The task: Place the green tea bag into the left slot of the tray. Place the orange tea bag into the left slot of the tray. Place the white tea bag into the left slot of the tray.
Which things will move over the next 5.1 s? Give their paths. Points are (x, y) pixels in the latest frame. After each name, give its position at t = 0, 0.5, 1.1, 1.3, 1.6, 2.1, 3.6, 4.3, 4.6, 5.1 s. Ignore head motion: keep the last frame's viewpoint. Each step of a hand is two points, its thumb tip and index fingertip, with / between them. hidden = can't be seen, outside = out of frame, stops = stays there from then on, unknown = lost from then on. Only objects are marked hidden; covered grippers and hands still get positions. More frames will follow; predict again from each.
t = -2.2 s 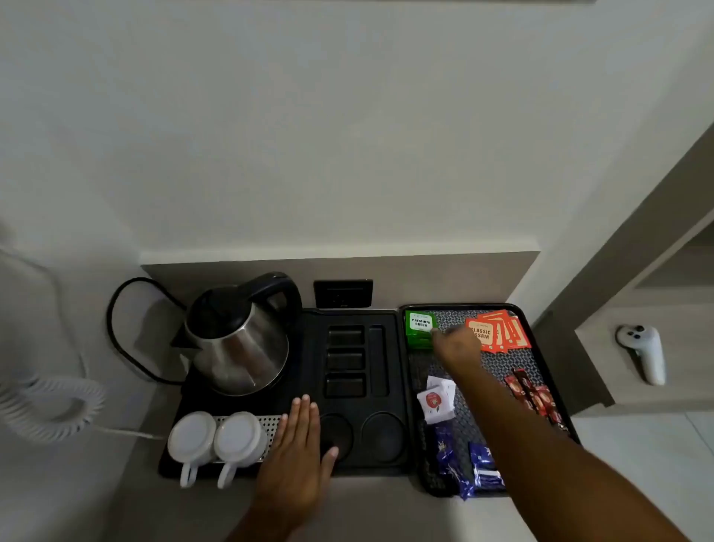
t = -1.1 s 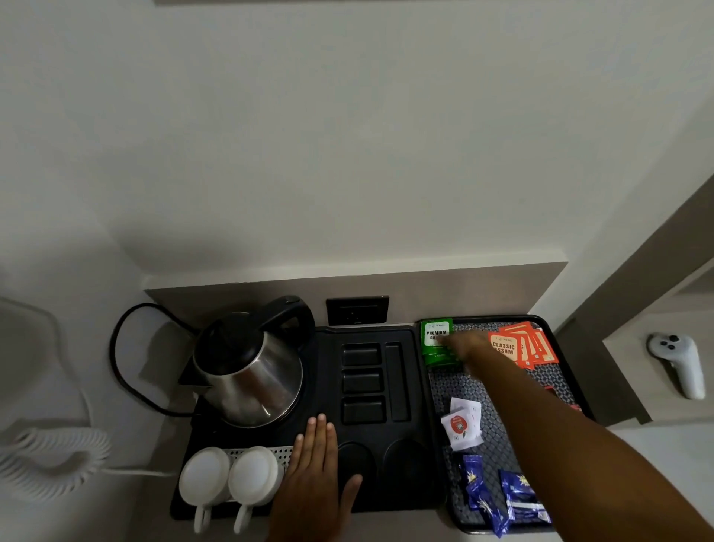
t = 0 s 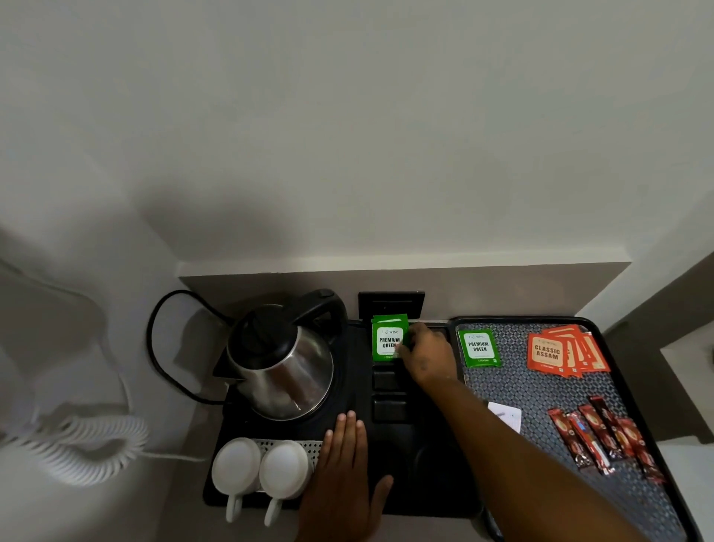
orange tea bags: (547, 353) (547, 353) (555, 351) (559, 347) (530, 335) (393, 363) stops
white tea bags with red logo: (505, 418) (505, 418) (505, 418) (505, 418) (505, 418) (505, 418) (492, 434) (444, 391) (388, 409) (394, 405)
left hand: (387, 479)/(357, 430) (392, 463)/(361, 422) (391, 461)/(360, 423) (391, 462)/(360, 423) (386, 476)/(357, 430) stops
right hand: (398, 346)/(407, 336) (517, 339)/(541, 339) (536, 353)/(587, 345) (545, 354)/(576, 343) (522, 340)/(528, 335) (397, 369)/(398, 354) (486, 444)/(501, 426) (435, 397)/(441, 392) (388, 408)/(393, 402) (425, 388)/(428, 370)

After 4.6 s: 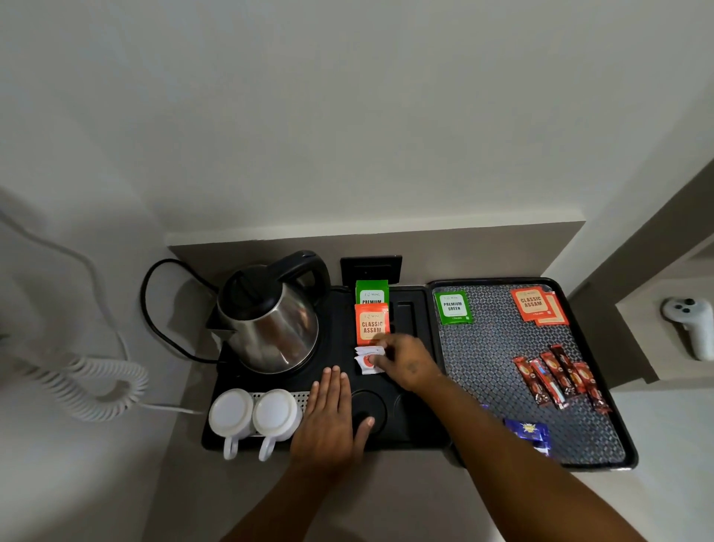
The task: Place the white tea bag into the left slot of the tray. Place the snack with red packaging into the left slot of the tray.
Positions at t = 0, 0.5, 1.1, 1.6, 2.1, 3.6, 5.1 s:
red snack sachets: (538, 381) (538, 381) (528, 371) (530, 374) (429, 308) (401, 316) (401, 316)
red snack sachets: (561, 371) (561, 371) (561, 371) (561, 371) (561, 371) (546, 356) (413, 311)
right hand: (370, 359)/(374, 355) (403, 340)/(406, 325) (524, 385)/(546, 385) (521, 386)/(543, 383) (417, 313)/(429, 309) (540, 363)/(556, 373) (485, 441)/(512, 441)

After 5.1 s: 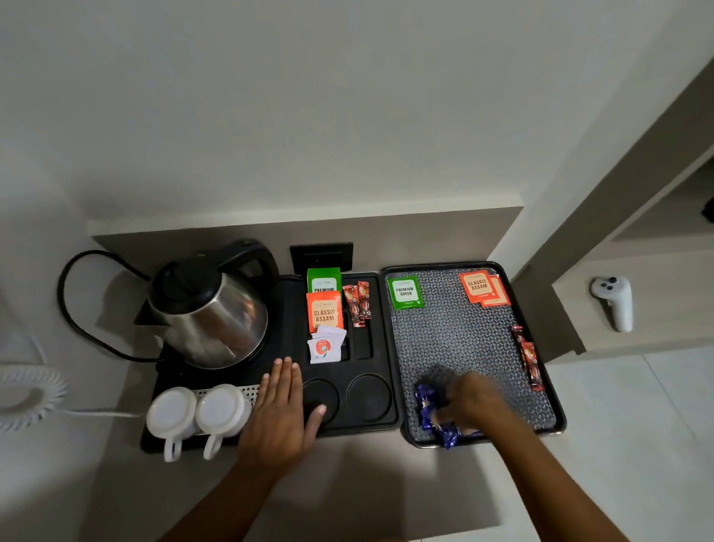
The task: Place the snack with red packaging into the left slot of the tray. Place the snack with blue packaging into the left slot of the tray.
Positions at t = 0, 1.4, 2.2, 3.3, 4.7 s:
blue snack sachet: (426, 403) (418, 396) (410, 398) (354, 333) (362, 341)
blue snack sachet: (446, 431) hidden (427, 430) (427, 430) (423, 376)
right hand: (431, 420)/(456, 417) (432, 406)/(433, 388) (411, 406)/(424, 402) (352, 330)/(351, 325) (415, 386)/(427, 400)

